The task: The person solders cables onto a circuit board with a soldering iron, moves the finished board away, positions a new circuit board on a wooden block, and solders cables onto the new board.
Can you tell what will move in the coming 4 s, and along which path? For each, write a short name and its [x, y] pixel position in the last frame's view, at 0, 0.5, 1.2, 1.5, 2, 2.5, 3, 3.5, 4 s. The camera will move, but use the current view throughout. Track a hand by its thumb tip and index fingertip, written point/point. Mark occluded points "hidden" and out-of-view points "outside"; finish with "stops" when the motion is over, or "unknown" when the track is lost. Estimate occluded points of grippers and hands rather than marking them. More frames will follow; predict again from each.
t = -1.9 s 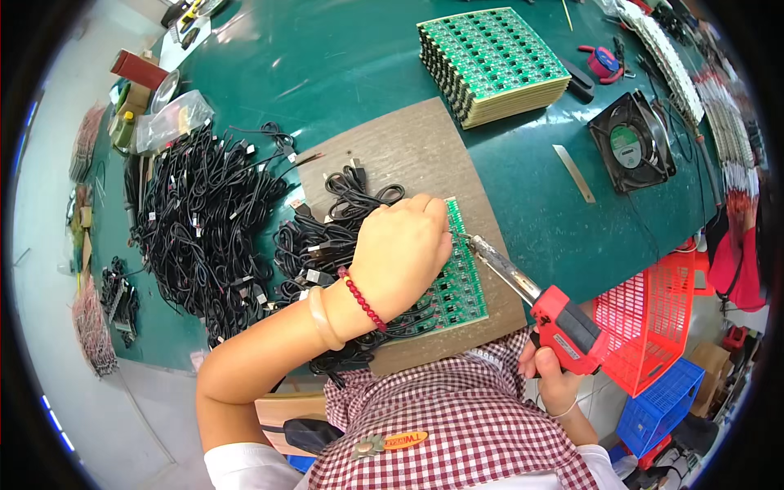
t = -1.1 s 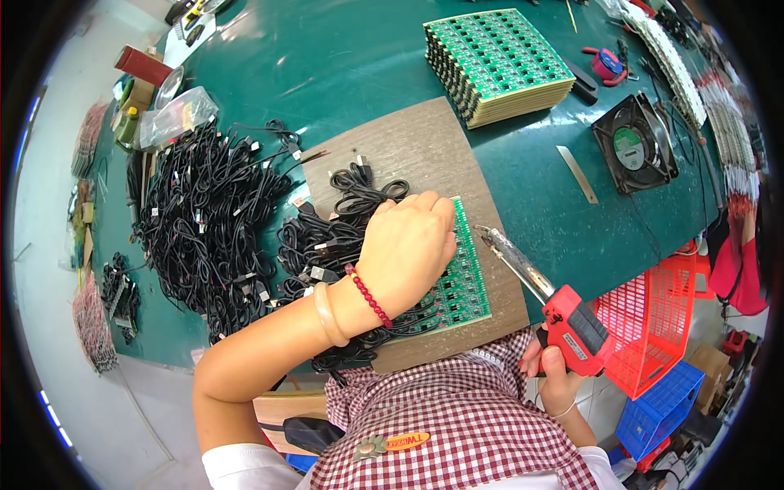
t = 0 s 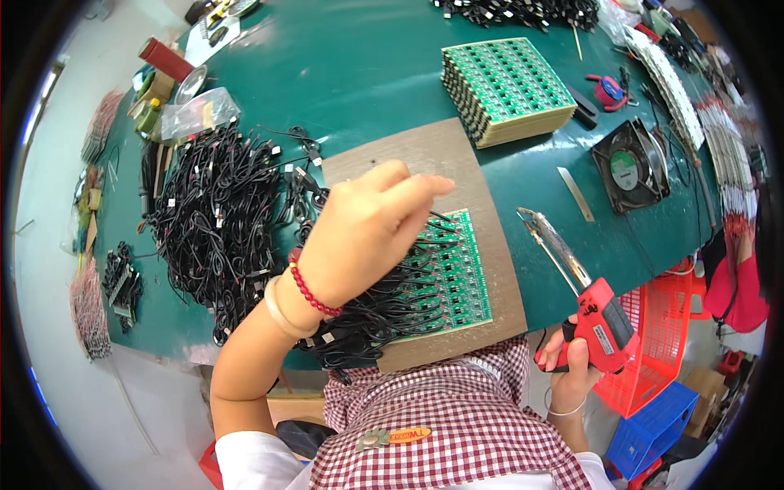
red soldering gun: [597, 306] [572, 319] [547, 329] [556, 330] [556, 336] [548, 338] [561, 335] [587, 317] [597, 312]
coiled black USB cable: [346, 227] [365, 238] [368, 231] [370, 230] [368, 229] [370, 226] [369, 226] [392, 218] [383, 215]
left hand: [413, 196]/[440, 185] [447, 258]/[448, 250] [450, 256]/[442, 250] [448, 255]/[441, 252] [451, 254]/[444, 250] [451, 254]/[446, 251] [453, 253]/[447, 251] [383, 224]/[370, 200] [304, 205]/[301, 193]
right hand: [580, 340]/[575, 314] [558, 349]/[547, 346] [527, 365]/[526, 350] [531, 365]/[529, 354] [535, 370]/[529, 364] [533, 367]/[521, 373] [542, 366]/[529, 363] [570, 346]/[553, 345] [581, 340]/[577, 319]

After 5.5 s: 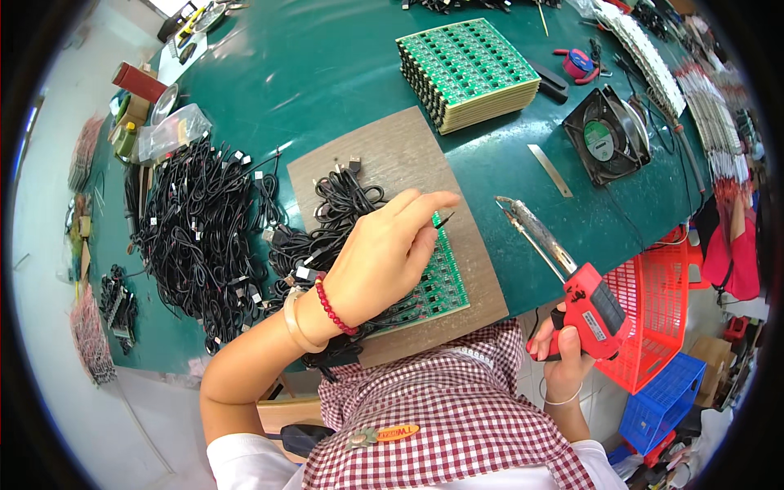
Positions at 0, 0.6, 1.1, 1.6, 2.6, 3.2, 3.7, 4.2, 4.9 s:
red soldering gun: [584, 293] [578, 294] [549, 316] [560, 309] [571, 304] [537, 315] [550, 316] [549, 322] [545, 328]
left hand: [432, 231]/[454, 209] [437, 246]/[440, 227] [421, 253]/[417, 249] [419, 254]/[420, 251] [420, 254]/[427, 243] [424, 253]/[418, 248] stops
right hand: [570, 326]/[563, 303] [565, 328]/[557, 304] [540, 350]/[528, 342] [546, 343]/[535, 327] [558, 340]/[552, 315] [521, 352]/[518, 341] [532, 351]/[526, 340] [534, 356]/[525, 347] [527, 361]/[522, 340]

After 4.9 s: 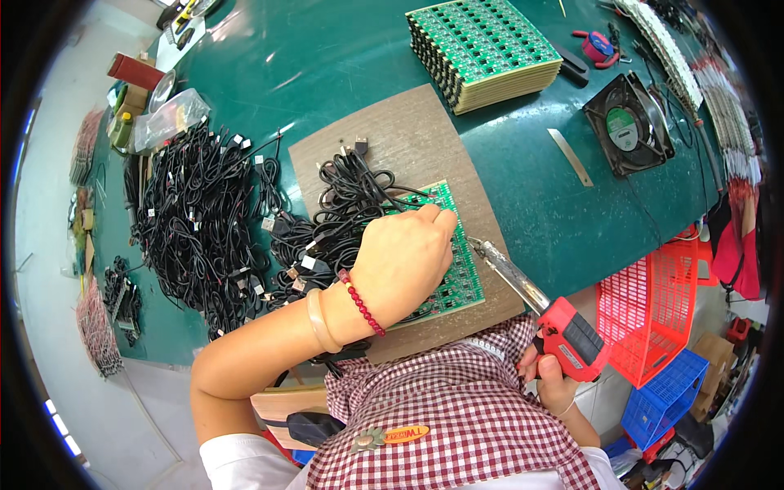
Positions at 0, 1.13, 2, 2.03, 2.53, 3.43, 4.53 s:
red soldering gun: [560, 325] [602, 297] [602, 296] [602, 296] [569, 324] [550, 324] [550, 323]
coiled black USB cable: [270, 183] [302, 234] [326, 246] [326, 247] [336, 243] stops
right hand: [540, 360]/[535, 336] [587, 330]/[579, 304] [583, 334]/[577, 302] [582, 334]/[576, 302] [554, 357]/[544, 343] [531, 360]/[527, 360] [531, 359]/[528, 357]

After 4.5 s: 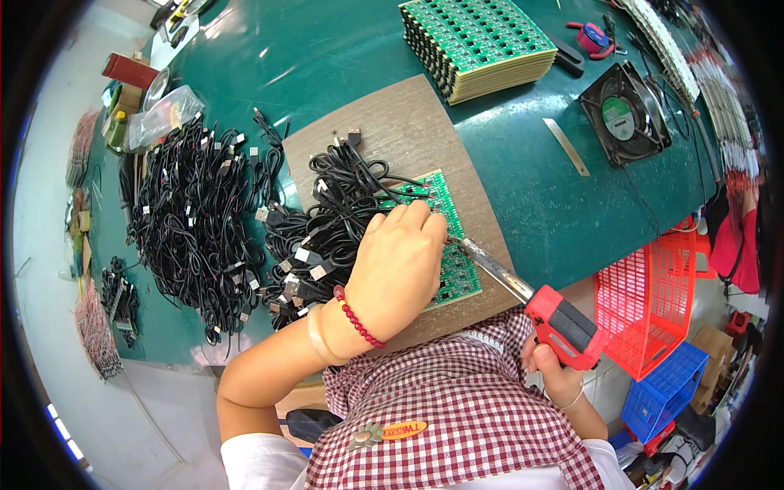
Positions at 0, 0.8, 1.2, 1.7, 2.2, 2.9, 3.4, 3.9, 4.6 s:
red soldering gun: [549, 314] [564, 317] [553, 324] [559, 324] [594, 304] [606, 301] [567, 286] [572, 286] [559, 275]
coiled black USB cable: [270, 147] [270, 147] [270, 147] [270, 147] [270, 147] [256, 134] hidden hidden hidden
left hand: [434, 244]/[434, 240] [434, 243]/[430, 240] [438, 240]/[436, 240] [440, 242]/[439, 239] [425, 200]/[419, 188] [269, 152]/[281, 138] [227, 157]/[230, 152] [262, 175]/[296, 130] [394, 245]/[415, 225]
right hand: [530, 351]/[527, 348] [543, 354]/[533, 349] [539, 357]/[524, 362] [540, 359]/[526, 353] [577, 339]/[570, 312] [583, 334]/[574, 318] [548, 327]/[559, 290] [551, 328]/[557, 301] [539, 319]/[545, 292]

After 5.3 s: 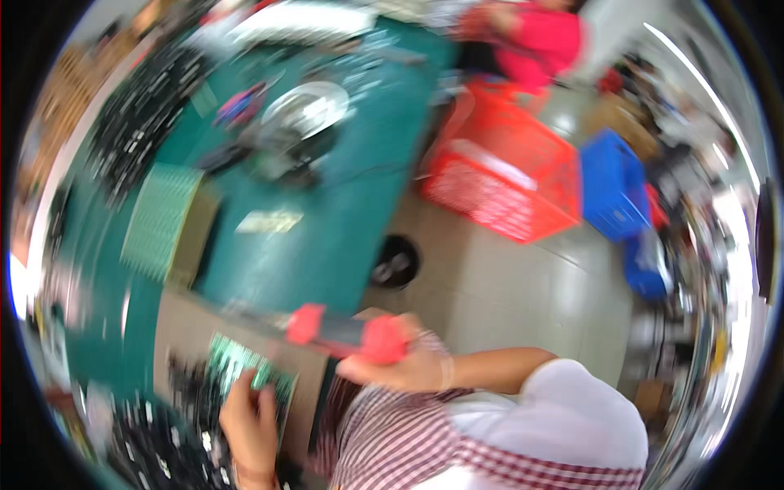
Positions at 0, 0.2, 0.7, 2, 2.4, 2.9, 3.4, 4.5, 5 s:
red soldering gun: [328, 331] [390, 299] [395, 319] [389, 329] [393, 330] [389, 334] [397, 327] [387, 336] [389, 331]
left hand: [262, 393]/[257, 381] [270, 369]/[267, 369] stops
right hand: [345, 369]/[348, 338] [392, 342]/[388, 342] [406, 354]/[395, 348] [403, 367]/[398, 361] [402, 366]/[406, 361] [400, 368]/[399, 363] [410, 365]/[402, 359] [400, 372]/[398, 370] [398, 369]/[405, 367]

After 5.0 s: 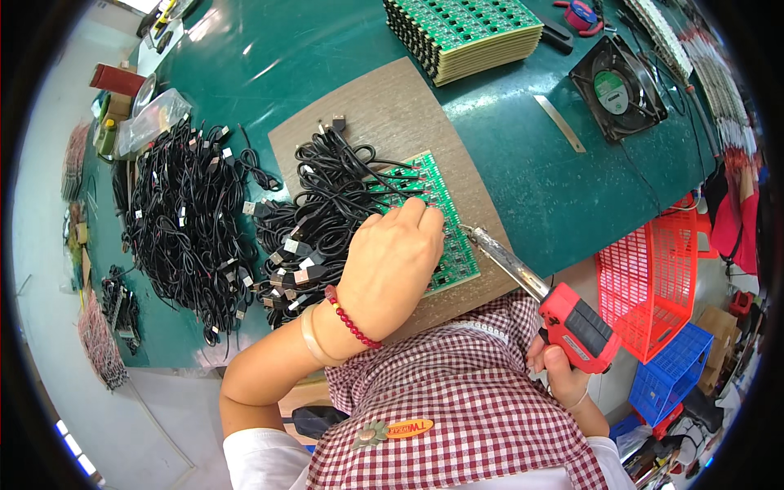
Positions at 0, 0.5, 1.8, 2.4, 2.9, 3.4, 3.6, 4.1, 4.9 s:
red soldering gun: [564, 312] [565, 314] [555, 322] [564, 320] [603, 299] [605, 289] stops
coiled black USB cable: [257, 169] [257, 169] [257, 169] [257, 169] [257, 169] [258, 170] [282, 225] [313, 250] [334, 245]
left hand: [434, 236]/[426, 233] [434, 236]/[426, 232] [437, 238]/[432, 238] [438, 239]/[431, 240] [379, 182]/[373, 177] [261, 110]/[259, 107] [284, 135]/[294, 108] [436, 238]/[463, 221] [442, 246]/[459, 238]
right hand: [546, 351]/[534, 348] [548, 351]/[536, 342] [541, 356]/[527, 357] [543, 357]/[536, 334] [584, 334]/[578, 305] [590, 325]/[583, 297] stops

